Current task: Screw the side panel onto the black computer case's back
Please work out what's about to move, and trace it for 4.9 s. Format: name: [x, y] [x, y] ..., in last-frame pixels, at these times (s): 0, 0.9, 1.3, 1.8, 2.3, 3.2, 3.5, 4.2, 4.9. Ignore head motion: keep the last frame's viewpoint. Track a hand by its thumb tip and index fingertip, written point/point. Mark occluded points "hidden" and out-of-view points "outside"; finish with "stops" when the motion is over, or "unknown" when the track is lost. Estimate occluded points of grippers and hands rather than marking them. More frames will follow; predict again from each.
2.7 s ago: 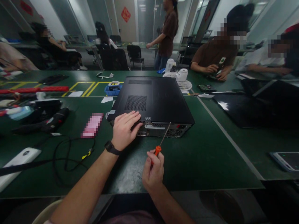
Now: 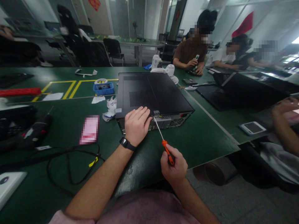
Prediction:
right hand: [165, 152]/[167, 145] [164, 151]/[167, 145] [168, 149]/[169, 145] [170, 148]/[171, 144] [171, 149]/[172, 146] [170, 148]/[174, 146] [169, 151]/[174, 146] [170, 150]/[174, 145] [172, 148]/[173, 144]

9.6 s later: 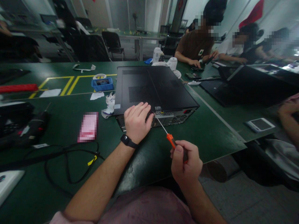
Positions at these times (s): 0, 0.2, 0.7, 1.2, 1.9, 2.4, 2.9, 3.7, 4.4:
orange and black screwdriver: [169, 137] [169, 137] [169, 137] [169, 137] [168, 137] [168, 137] [169, 138] [174, 143] [169, 150]
left hand: [152, 114]/[152, 108] [152, 114]/[152, 107] [152, 114]/[152, 107] [152, 114]/[153, 107] [152, 114]/[152, 108] [152, 114]/[152, 107] [152, 114]/[153, 107] [153, 114]/[156, 113] [151, 153]/[152, 154]
right hand: [176, 147]/[176, 142] [172, 148]/[179, 143] [173, 148]/[179, 142] [174, 148]/[178, 142] [172, 148]/[176, 143] [174, 148]/[175, 143] [176, 148]/[176, 143] [182, 153]/[182, 149] [174, 157]/[172, 153]

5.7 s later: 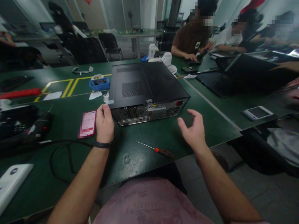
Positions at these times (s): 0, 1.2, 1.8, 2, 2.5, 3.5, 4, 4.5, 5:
black computer case: [146, 93] [160, 102] [193, 94] [197, 91] [197, 92] [200, 90] [199, 90] [200, 89] [197, 94]
black vented side panel: [145, 82] [162, 90] [196, 82] [200, 80] [201, 82] [202, 81] [201, 81] [201, 81] [198, 85]
left hand: [105, 105]/[109, 106] [139, 111]/[138, 110] [184, 97]/[179, 102] [191, 93]/[183, 99] [199, 100]/[190, 90] [197, 101]/[191, 96] [195, 101]/[194, 92] [194, 104]/[190, 92] [182, 96]/[173, 96]
right hand: [179, 119]/[187, 111] [211, 101]/[204, 100] [241, 93]/[243, 94] [244, 89]/[246, 90] [221, 102]/[226, 86] [228, 98]/[230, 88] [233, 99]/[230, 89] [243, 88]/[246, 89] [234, 95]/[240, 101]

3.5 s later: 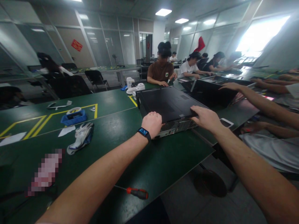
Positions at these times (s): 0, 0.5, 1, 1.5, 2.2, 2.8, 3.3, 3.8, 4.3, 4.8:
black computer case: [171, 111] [169, 111] [169, 110] [163, 115] [136, 122] [110, 127] [105, 128] stops
black vented side panel: [170, 103] [168, 103] [168, 103] [162, 108] [133, 115] [106, 119] [101, 120] stops
left hand: [164, 123]/[159, 119] [162, 124]/[160, 115] [162, 127]/[157, 116] [146, 122]/[141, 122] [112, 138]/[107, 134] [83, 151]/[76, 143] [83, 153]/[74, 142] [85, 148]/[75, 137] stops
right hand: [190, 116]/[190, 108] [193, 117]/[190, 109] [199, 106]/[203, 106] [192, 114]/[200, 117] [168, 118]/[175, 120] [144, 118]/[151, 120] [136, 122]/[142, 116] [126, 123]/[129, 120] stops

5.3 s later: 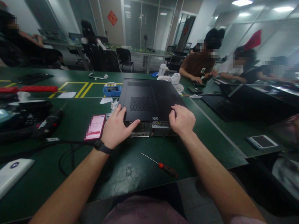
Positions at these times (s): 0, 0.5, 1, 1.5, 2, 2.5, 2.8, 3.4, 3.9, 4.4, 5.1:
left hand: [138, 120]/[126, 108] [138, 120]/[126, 107] [138, 120]/[126, 107] [139, 119]/[127, 108] [139, 120]/[127, 108] [139, 123]/[130, 108] [139, 123]/[130, 109] [137, 123]/[131, 112] [136, 123]/[128, 111] [135, 123]/[125, 108] [143, 120]/[135, 108]
right hand: [172, 111]/[171, 107] [174, 111]/[171, 107] [172, 111]/[171, 106] [170, 112]/[172, 106] [169, 115]/[172, 107] [163, 123]/[172, 109] [163, 123]/[172, 110] [167, 124]/[172, 113] [167, 129]/[173, 113] [157, 114]/[163, 102] [164, 113]/[165, 106]

